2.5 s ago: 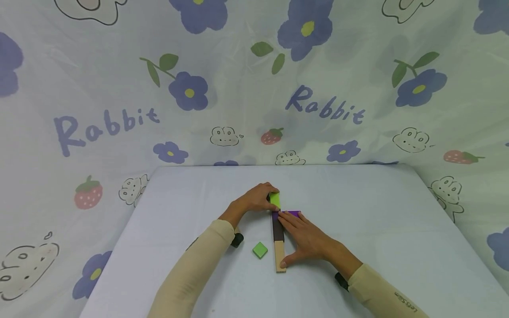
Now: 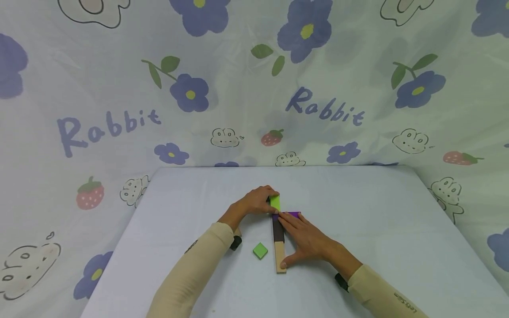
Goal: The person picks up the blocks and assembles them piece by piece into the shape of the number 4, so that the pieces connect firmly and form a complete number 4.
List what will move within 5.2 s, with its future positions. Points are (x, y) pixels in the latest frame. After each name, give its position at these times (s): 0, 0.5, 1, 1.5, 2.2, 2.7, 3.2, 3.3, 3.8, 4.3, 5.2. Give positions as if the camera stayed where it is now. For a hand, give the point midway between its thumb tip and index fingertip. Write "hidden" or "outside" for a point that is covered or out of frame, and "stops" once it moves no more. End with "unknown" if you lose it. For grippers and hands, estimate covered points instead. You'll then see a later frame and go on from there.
left hand: (271, 204) (270, 204) (270, 203) (270, 202) (266, 200) (260, 198) (255, 194) (254, 193) (252, 193) (254, 195) (255, 199)

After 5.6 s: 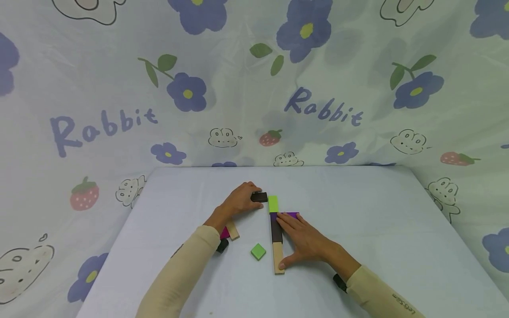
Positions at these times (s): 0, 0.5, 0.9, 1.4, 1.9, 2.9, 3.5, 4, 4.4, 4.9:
dark brown rectangular block: (258, 197) (258, 197) (259, 198) (259, 197) (260, 199) (256, 205) (259, 211) (261, 214) stops
left hand: (253, 199) (254, 200) (254, 199) (253, 200) (255, 200) (252, 207) (254, 214) (256, 217) stops

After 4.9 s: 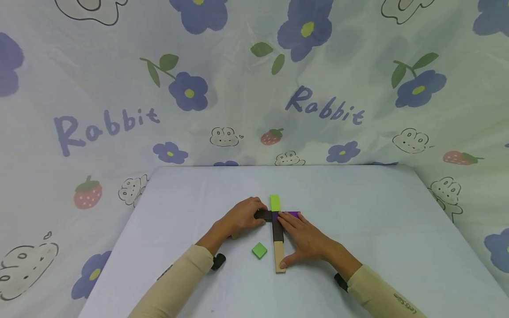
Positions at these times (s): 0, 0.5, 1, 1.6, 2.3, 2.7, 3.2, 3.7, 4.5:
left hand: (258, 218) (258, 218) (258, 218) (259, 218) (258, 217) (254, 219) (252, 220) (253, 224) (257, 240)

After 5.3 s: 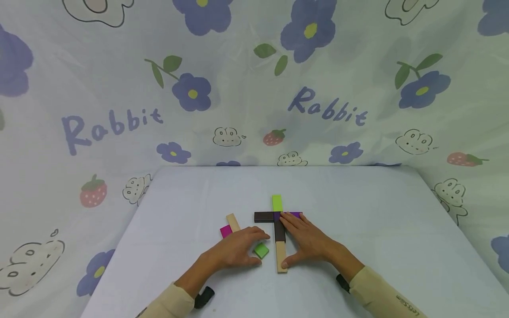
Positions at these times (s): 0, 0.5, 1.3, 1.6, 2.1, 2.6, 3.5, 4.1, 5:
small green square block: (261, 251) (261, 251) (260, 253) (260, 253) (260, 252) (260, 251) (257, 239) (246, 223) (245, 214)
left hand: (258, 252) (256, 253) (254, 257) (255, 257) (255, 256) (255, 255) (250, 243) (240, 228) (238, 219)

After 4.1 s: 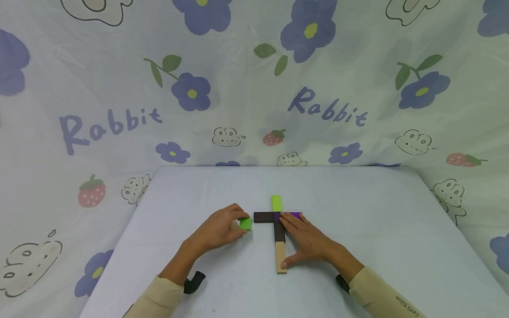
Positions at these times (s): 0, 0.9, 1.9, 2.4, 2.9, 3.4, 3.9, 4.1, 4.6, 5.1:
left hand: (239, 229) (237, 219) (241, 218) stops

